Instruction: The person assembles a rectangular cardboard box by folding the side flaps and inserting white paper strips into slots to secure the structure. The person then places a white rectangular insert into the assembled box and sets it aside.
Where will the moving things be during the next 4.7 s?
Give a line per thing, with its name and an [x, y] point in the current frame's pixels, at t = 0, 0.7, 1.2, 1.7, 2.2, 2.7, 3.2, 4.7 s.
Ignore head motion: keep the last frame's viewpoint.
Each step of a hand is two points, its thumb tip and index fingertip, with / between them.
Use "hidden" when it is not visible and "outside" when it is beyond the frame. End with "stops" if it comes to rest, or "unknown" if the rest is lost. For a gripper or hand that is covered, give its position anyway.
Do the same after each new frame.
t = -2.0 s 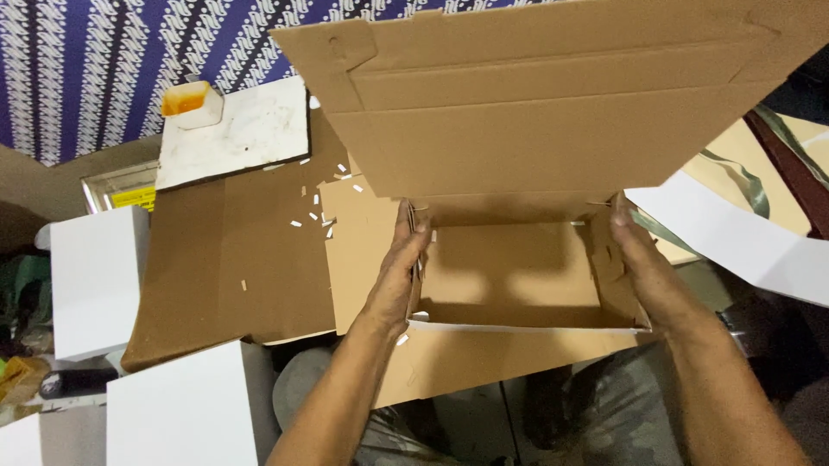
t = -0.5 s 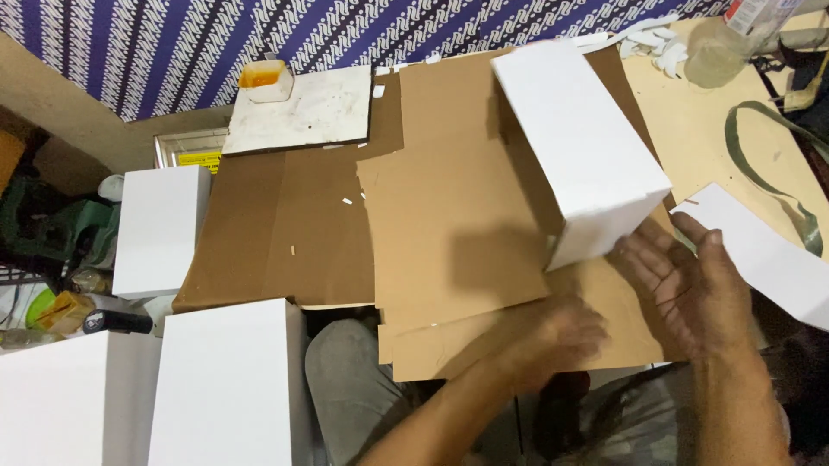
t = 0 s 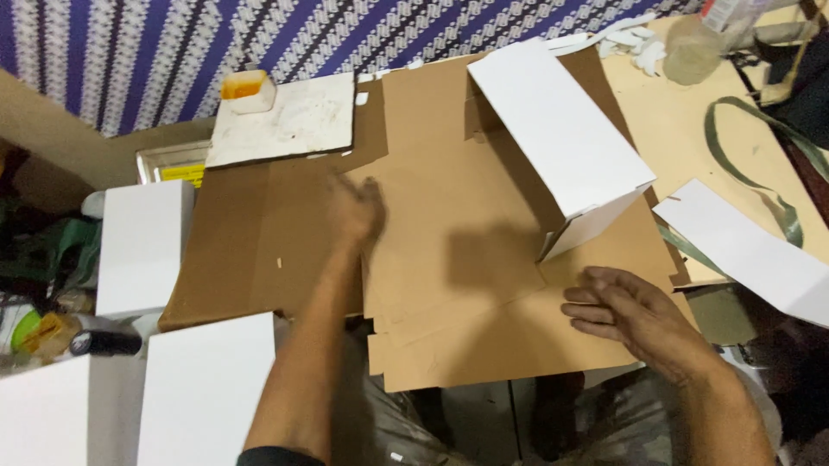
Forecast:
white cardboard box with brown interior: [525, 181] [527, 190] [535, 179] [535, 181] [542, 172] [537, 163] [540, 162] [538, 173]
left hand: [374, 182]/[346, 171] [388, 225]/[373, 216] [437, 286]/[406, 270] [413, 308]/[418, 266] [413, 260]/[425, 242] [442, 226]/[411, 219] [437, 224]/[418, 232] [491, 317]/[487, 260]
right hand: [594, 281]/[577, 277] [642, 239]/[654, 243] [650, 279]/[669, 255] [664, 315]/[633, 272] [635, 277]/[628, 268] [614, 261]/[642, 240] [628, 254]/[646, 256] [560, 289]/[577, 265]

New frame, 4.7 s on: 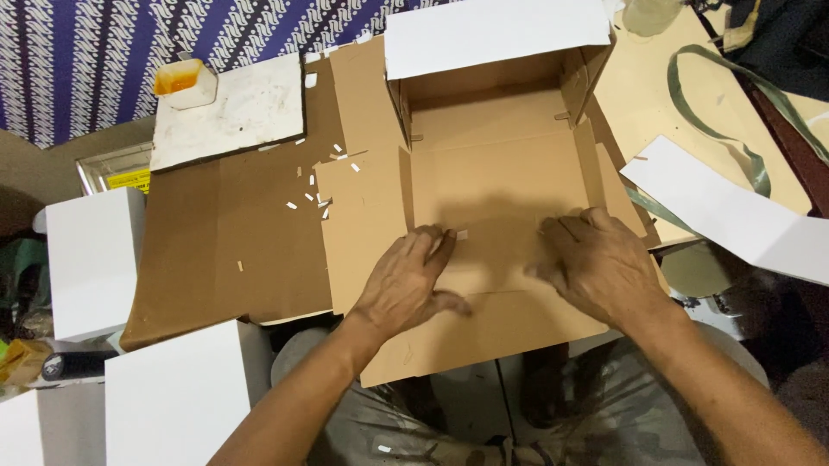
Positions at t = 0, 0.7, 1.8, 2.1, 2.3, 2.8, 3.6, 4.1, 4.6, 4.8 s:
white cardboard box with brown interior: [499, 142] [495, 136] [490, 133] [492, 135] [490, 135] [486, 128] [498, 135] stops
left hand: [463, 297]/[455, 240] [451, 228]/[443, 236] [449, 233]/[428, 244] [444, 230]/[434, 241] [442, 228]/[436, 238] [445, 266]/[446, 254] [472, 260]/[461, 250] [470, 259]/[462, 253] [454, 262]/[460, 254] [456, 263]/[448, 224]
right hand: [530, 262]/[546, 235] [548, 242]/[548, 227] [543, 222]/[550, 210] [542, 222]/[549, 215] [538, 221]/[548, 209] [545, 239]/[539, 228] [532, 257]/[539, 243] [529, 255]/[533, 247] [553, 253]/[541, 245] [548, 256]/[541, 245]

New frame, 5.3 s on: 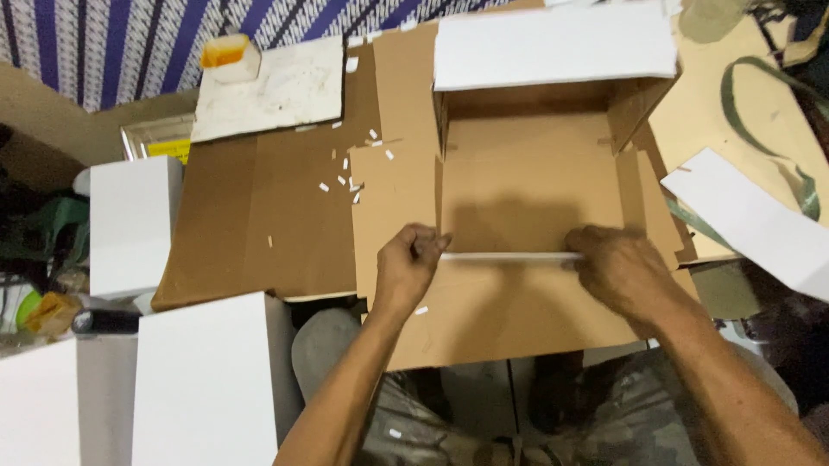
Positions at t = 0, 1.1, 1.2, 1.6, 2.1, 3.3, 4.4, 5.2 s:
white cardboard box with brown interior: [539, 136] [531, 164] [529, 162] [531, 159] [537, 160] [532, 166] [528, 162] [526, 163]
left hand: [445, 241]/[437, 240] [521, 279]/[519, 278] [523, 282]/[516, 278] [518, 283]/[522, 276] [493, 283]/[488, 278] [476, 287]/[494, 278] [496, 284]/[487, 276] [490, 288]/[481, 274]
right hand: [586, 268]/[579, 264] [568, 291]/[566, 268] [567, 289]/[567, 276] [567, 288]/[560, 282] [572, 290]/[561, 275] [572, 292]/[570, 281] [565, 287]/[553, 264] [564, 282]/[568, 281]

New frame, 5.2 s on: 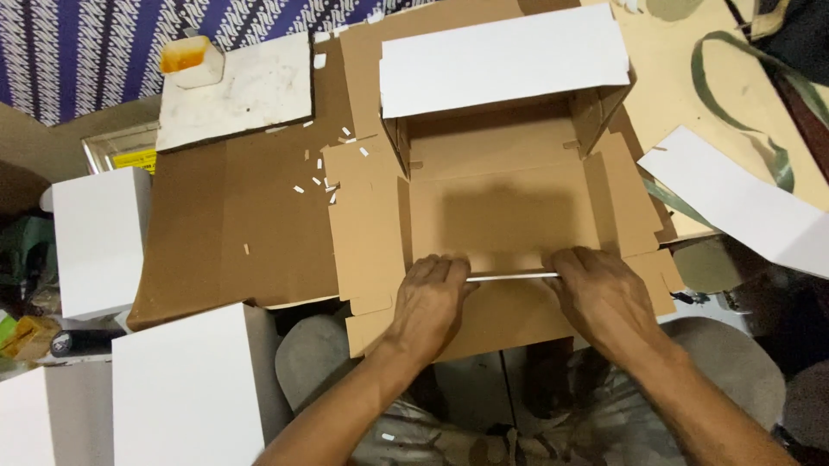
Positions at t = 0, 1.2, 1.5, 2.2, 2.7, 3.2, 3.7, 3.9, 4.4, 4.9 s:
white cardboard box with brown interior: [503, 155] [505, 163] [495, 123] [486, 123] [485, 130] [487, 120] [495, 132] [494, 146] [499, 189] [498, 184]
left hand: [474, 285]/[464, 271] [438, 266]/[439, 261] [445, 263]/[437, 245] [434, 255]/[445, 244] [457, 264]/[447, 251] [459, 258]/[449, 245] [409, 133]/[392, 123] [401, 145]/[402, 143] [369, 180]/[370, 177] [324, 204]/[348, 188]
right hand: [548, 273]/[552, 272] [555, 269]/[550, 258] [557, 262]/[550, 249] [547, 255]/[537, 239] [542, 240]/[533, 241] [539, 250]/[529, 239] [586, 153]/[596, 130] [592, 150]/[587, 137] [605, 231]/[609, 201] [611, 204]/[605, 205]

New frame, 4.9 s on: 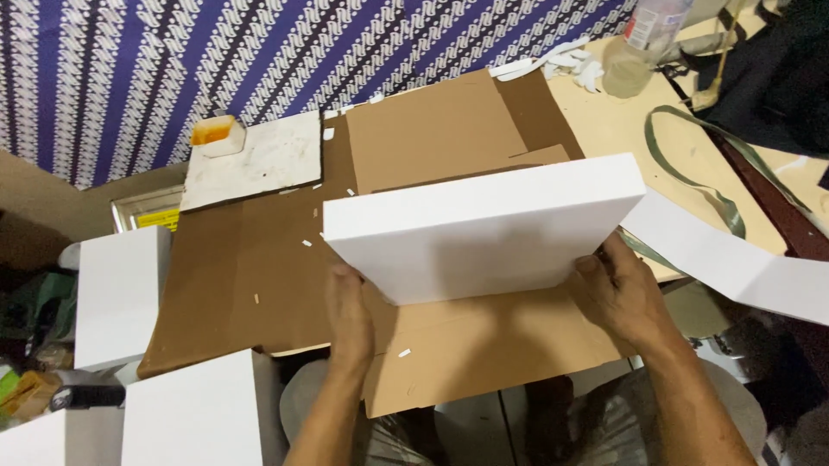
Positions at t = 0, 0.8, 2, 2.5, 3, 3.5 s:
white cardboard box with brown interior: [482, 233] [465, 224] [468, 227] [490, 218] [494, 227] [497, 248]
left hand: [332, 253]/[352, 240] [388, 217]/[374, 187] [380, 198]/[368, 200] [451, 276]/[433, 299] [452, 205]/[413, 187] [427, 231]/[414, 212]
right hand: [578, 248]/[577, 250] [551, 253]/[548, 193] [557, 185]/[559, 171] [552, 233]/[535, 230] [551, 238]/[539, 231] [557, 262]/[554, 222]

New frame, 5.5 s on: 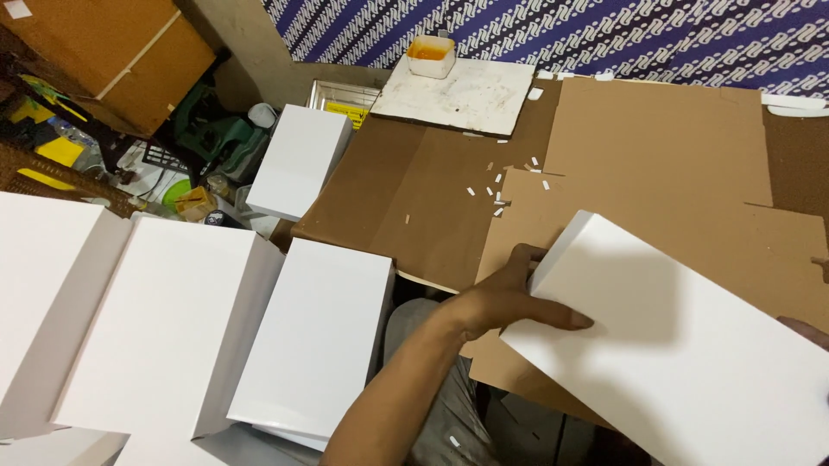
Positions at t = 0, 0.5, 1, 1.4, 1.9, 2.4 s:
white cardboard box with brown interior: [674, 349] [700, 359] [641, 213] [330, 103] [284, 120] [294, 124]
left hand: [585, 323]/[550, 258] [622, 299]/[597, 233] [520, 175]/[516, 161] [284, 119]/[283, 166] [242, 135]/[246, 195] [258, 143]/[269, 163]

